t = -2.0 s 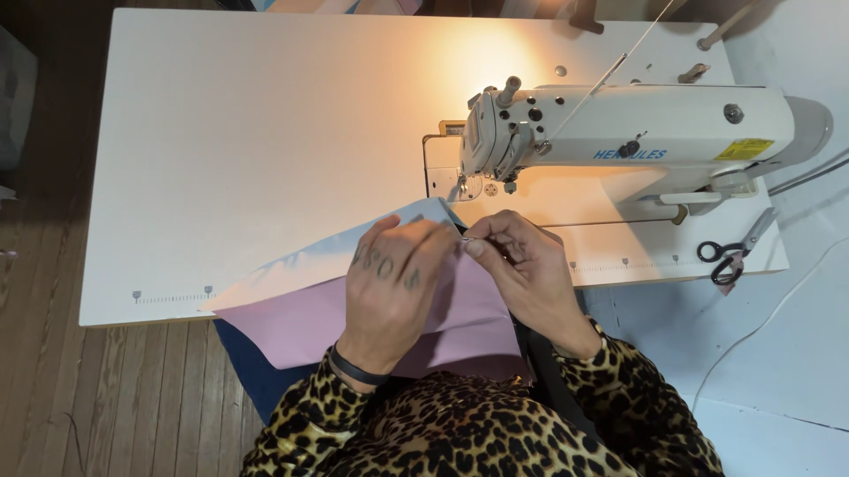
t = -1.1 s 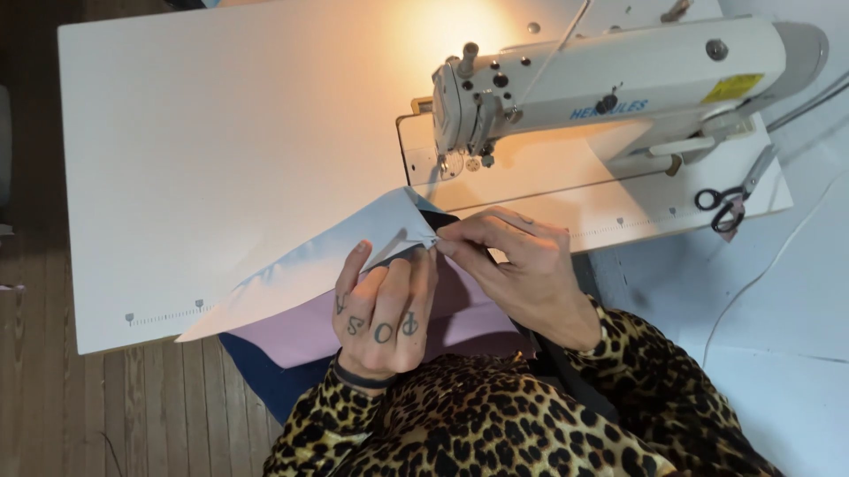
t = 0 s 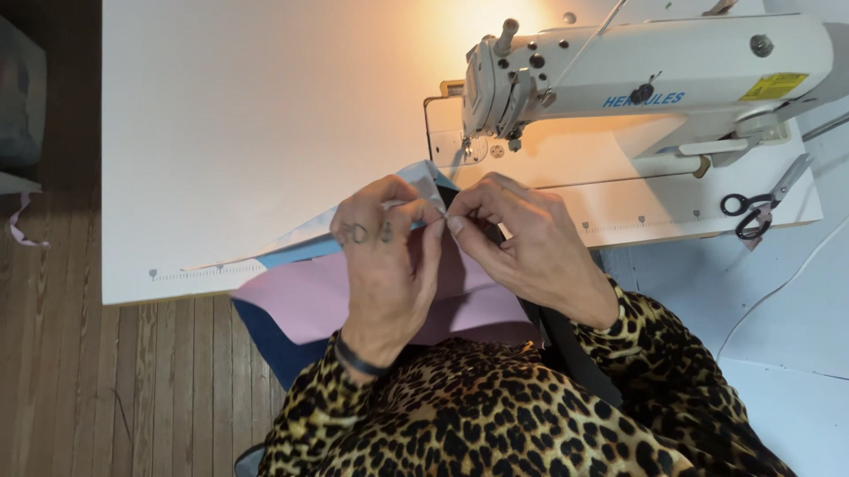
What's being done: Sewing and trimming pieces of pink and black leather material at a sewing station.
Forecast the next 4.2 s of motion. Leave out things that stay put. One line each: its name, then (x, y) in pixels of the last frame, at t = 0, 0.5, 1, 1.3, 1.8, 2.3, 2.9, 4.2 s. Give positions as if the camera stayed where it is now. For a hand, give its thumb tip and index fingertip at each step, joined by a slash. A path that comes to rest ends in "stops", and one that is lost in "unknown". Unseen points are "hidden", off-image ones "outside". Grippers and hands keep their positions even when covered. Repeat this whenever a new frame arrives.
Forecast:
pink, black and pale blue leather piece: (361, 265) (356, 258) (364, 257) (358, 260) (355, 259) (356, 258) (352, 264) (430, 274)
left hand: (438, 228)/(430, 214) (436, 227)/(432, 225) (444, 230)/(439, 229) (454, 231)/(451, 224) (455, 231)/(420, 246) (458, 238)/(439, 245) (453, 243)/(445, 231) (243, 285)/(241, 274)
right hand: (454, 223)/(461, 215) (457, 226)/(465, 214) (464, 231)/(476, 215) (475, 233)/(478, 216) (475, 232)/(484, 211) (487, 222)/(491, 212) (487, 220)/(495, 211) (575, 166)/(574, 172)

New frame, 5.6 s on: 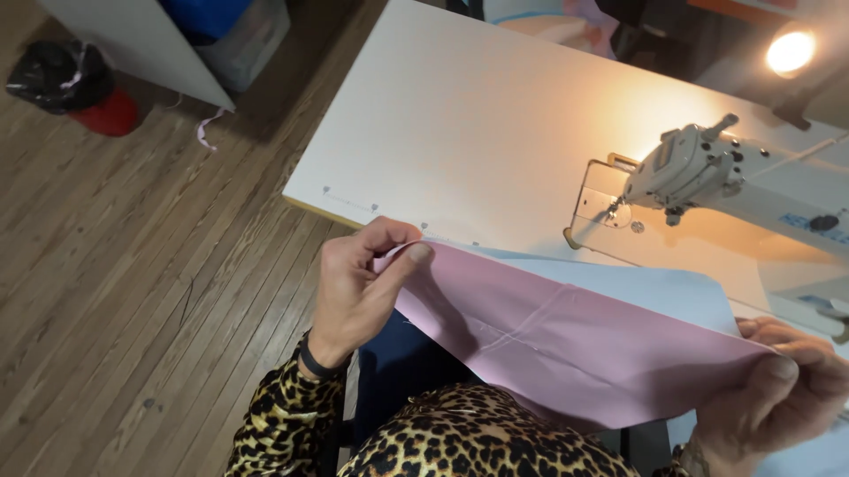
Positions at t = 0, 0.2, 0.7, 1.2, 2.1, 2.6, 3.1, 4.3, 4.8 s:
pink, black and pale blue leather piece: (584, 338) (585, 341) (482, 289) (369, 337) (484, 294) (499, 289) (501, 284) (478, 317) (474, 301)
left hand: (423, 247)/(419, 244) (421, 251)/(421, 246) (434, 160)/(436, 158) (532, 166)/(525, 162) (581, 208)/(568, 197) (587, 206)/(578, 201) (589, 208)/(577, 198) (550, 199)/(558, 187) (535, 168)/(539, 155)
right hand: (775, 369)/(768, 360) (777, 372)/(773, 363) (687, 376)/(701, 358) (563, 392)/(561, 381) (564, 399)/(556, 396) (577, 400)/(566, 394) (575, 400)/(564, 394) (568, 431)/(556, 423) (572, 418)/(562, 410)

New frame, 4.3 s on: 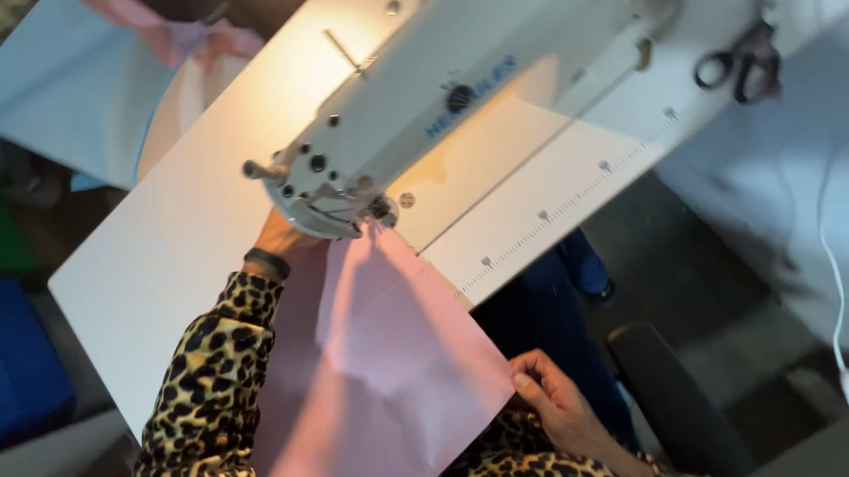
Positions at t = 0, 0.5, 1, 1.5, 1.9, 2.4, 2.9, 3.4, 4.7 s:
pink, black and pale blue leather piece: (365, 351) (359, 335) (362, 322) (339, 341) (309, 326) (312, 357) (307, 351) (304, 327) (296, 321)
left hand: (347, 183)/(345, 165) (325, 160)/(321, 144) (322, 136)/(327, 136) (335, 164)/(317, 128) (444, 422)/(423, 341) (508, 378)/(487, 342) (491, 386)/(473, 354) (479, 384)/(459, 353) (482, 388)/(458, 349)
right hand: (520, 370)/(510, 368) (509, 361)/(500, 358) (510, 361)/(502, 359) (510, 363)/(504, 362) (525, 359)/(516, 354) (529, 347)/(518, 345) (611, 207)/(624, 194) (648, 134)/(673, 105) (674, 118)/(689, 90)

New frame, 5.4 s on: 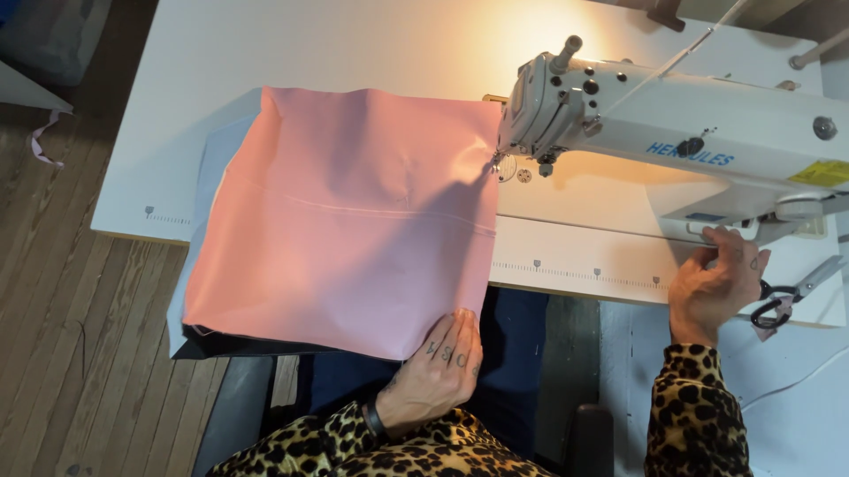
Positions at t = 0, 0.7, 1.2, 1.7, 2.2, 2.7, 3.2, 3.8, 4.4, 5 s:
pink, black and pale blue leather piece: (348, 223) (346, 213) (338, 219) (348, 223) (355, 231) (355, 245) (345, 212) (330, 189) (339, 184) (346, 176)
left hand: (466, 361)/(468, 323) (472, 338)/(473, 305) (468, 351)/(475, 305) (460, 351)/(467, 301) (480, 340)/(489, 307) (489, 342)/(495, 313) (486, 278)/(491, 231) (488, 221)/(486, 193) (484, 213)/(490, 184) (485, 216)/(494, 186)
right hand: (714, 252)/(706, 237) (699, 260)/(716, 238) (486, 349)/(491, 312) (503, 332)/(508, 313) (501, 325)/(485, 326) (494, 322)/(480, 327) (495, 306)/(479, 315) (485, 307)/(475, 312) (489, 294)/(480, 300) (490, 294)/(480, 303)

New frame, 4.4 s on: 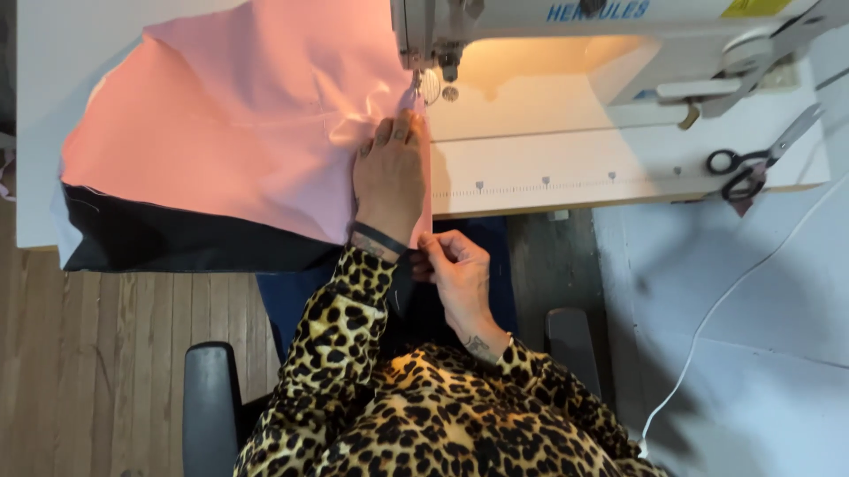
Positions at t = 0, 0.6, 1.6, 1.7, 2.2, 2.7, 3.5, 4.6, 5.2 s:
pink, black and pale blue leather piece: (245, 139) (255, 131) (247, 118) (241, 115) (212, 128) (225, 126) (222, 130) (225, 130) (220, 142)
left hand: (413, 153)/(415, 121) (417, 157)/(423, 124) (423, 169)/(415, 136) (415, 188)/(408, 153) (393, 232)/(395, 195) (397, 230)/(398, 200) (398, 226)/(398, 197) (405, 228)/(413, 207) (407, 230)/(411, 208)
right hand: (428, 236)/(421, 245) (428, 236)/(421, 248) (436, 207)/(432, 218) (428, 203)/(424, 215) (415, 199)/(411, 210) (426, 220)/(420, 205) (429, 226)/(418, 203) (431, 214)/(418, 197) (436, 223)/(417, 204)

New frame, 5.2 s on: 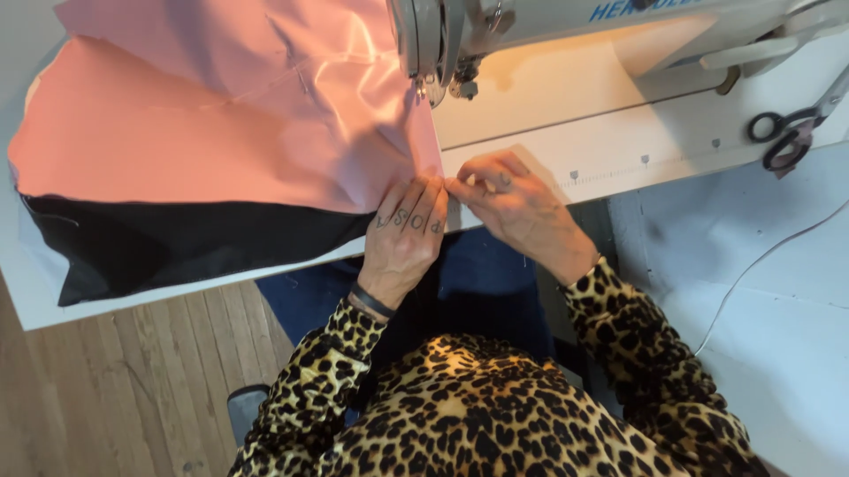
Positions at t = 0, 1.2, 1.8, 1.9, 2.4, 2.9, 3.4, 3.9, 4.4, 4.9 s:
pink, black and pale blue leather piece: (232, 133) (242, 94) (214, 64) (210, 60) (205, 36) (212, 26) (253, 24) (289, 53) (267, 82) (71, 182)
left hand: (438, 211)/(442, 188) (435, 207)/(437, 173) (424, 155)/(424, 129) (422, 150)/(423, 124) (412, 131)/(418, 98) (415, 108)/(421, 90) (445, 102)/(448, 78) (469, 153)/(473, 127) (445, 186)/(445, 161) (279, 252)/(283, 224)
right hand: (468, 201)/(449, 183) (472, 180)/(454, 158) (460, 135)/(443, 118) (459, 130)/(442, 113) (456, 122)/(441, 99) (499, 149)/(492, 128) (698, 137)/(735, 104) (698, 185)/(724, 167) (686, 214)/(707, 199) (463, 223)/(465, 197)

